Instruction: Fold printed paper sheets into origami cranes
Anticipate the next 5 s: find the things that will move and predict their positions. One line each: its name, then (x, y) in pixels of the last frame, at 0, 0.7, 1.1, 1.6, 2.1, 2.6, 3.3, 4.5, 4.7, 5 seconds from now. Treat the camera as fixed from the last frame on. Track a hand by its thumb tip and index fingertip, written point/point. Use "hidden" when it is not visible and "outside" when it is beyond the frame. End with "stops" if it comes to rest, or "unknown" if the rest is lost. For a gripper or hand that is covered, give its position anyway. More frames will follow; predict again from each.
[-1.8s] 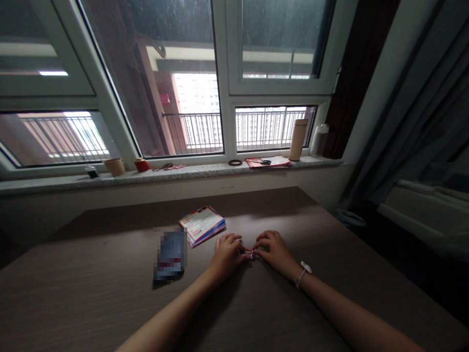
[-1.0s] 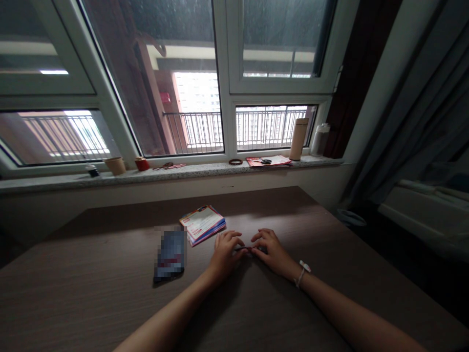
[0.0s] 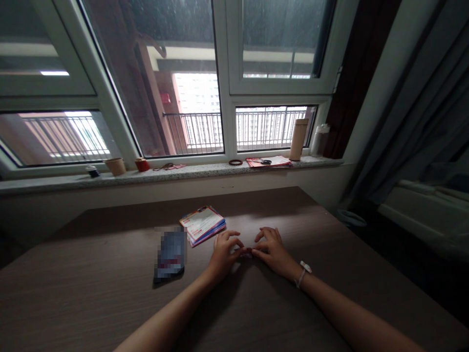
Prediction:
folded printed paper crane: (248, 252) (248, 252) (249, 250) (250, 250) (253, 242) (256, 237) (247, 243) (251, 254) (250, 255) (249, 247)
left hand: (244, 248)/(243, 250) (244, 249)/(243, 250) (244, 249)/(243, 250) (242, 247)/(241, 250) (240, 244)/(241, 238) (240, 246)/(242, 235) (236, 246)/(237, 241) (244, 251)/(246, 245) (243, 252)/(246, 249) (242, 253)/(246, 249)
right hand: (252, 252)/(252, 256) (252, 252)/(252, 255) (253, 254)/(255, 256) (254, 252)/(255, 253) (260, 243)/(258, 246) (262, 239)/(260, 240) (254, 248)/(254, 250) (256, 252)/(249, 251) (255, 252)/(249, 252) (254, 248)/(251, 250)

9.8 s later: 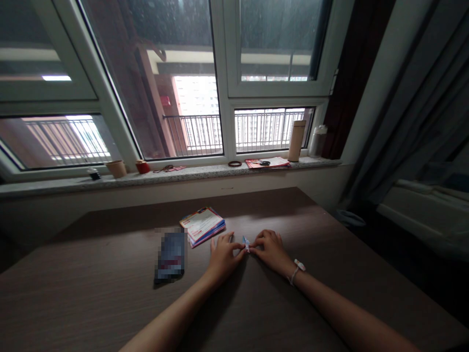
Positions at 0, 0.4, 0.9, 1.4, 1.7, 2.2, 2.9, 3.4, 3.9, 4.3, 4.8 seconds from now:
left hand: (245, 251)/(244, 248) (246, 252)/(244, 248) (244, 251)/(241, 236) (245, 253)/(242, 241) (241, 252)/(241, 249) (241, 246)/(240, 249) (243, 249)/(243, 251) (242, 246)/(242, 248) (241, 245)/(242, 248) stops

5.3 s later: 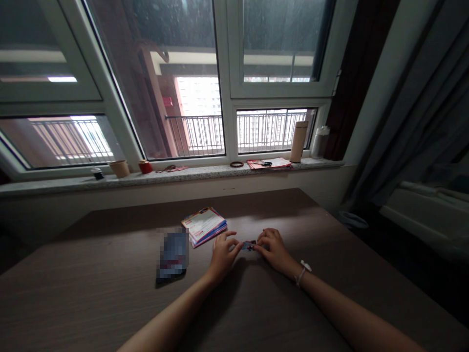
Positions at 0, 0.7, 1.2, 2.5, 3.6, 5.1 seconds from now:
left hand: (241, 244)/(241, 248) (243, 246)/(242, 250) (242, 244)/(240, 242) (245, 249)/(246, 251) stops

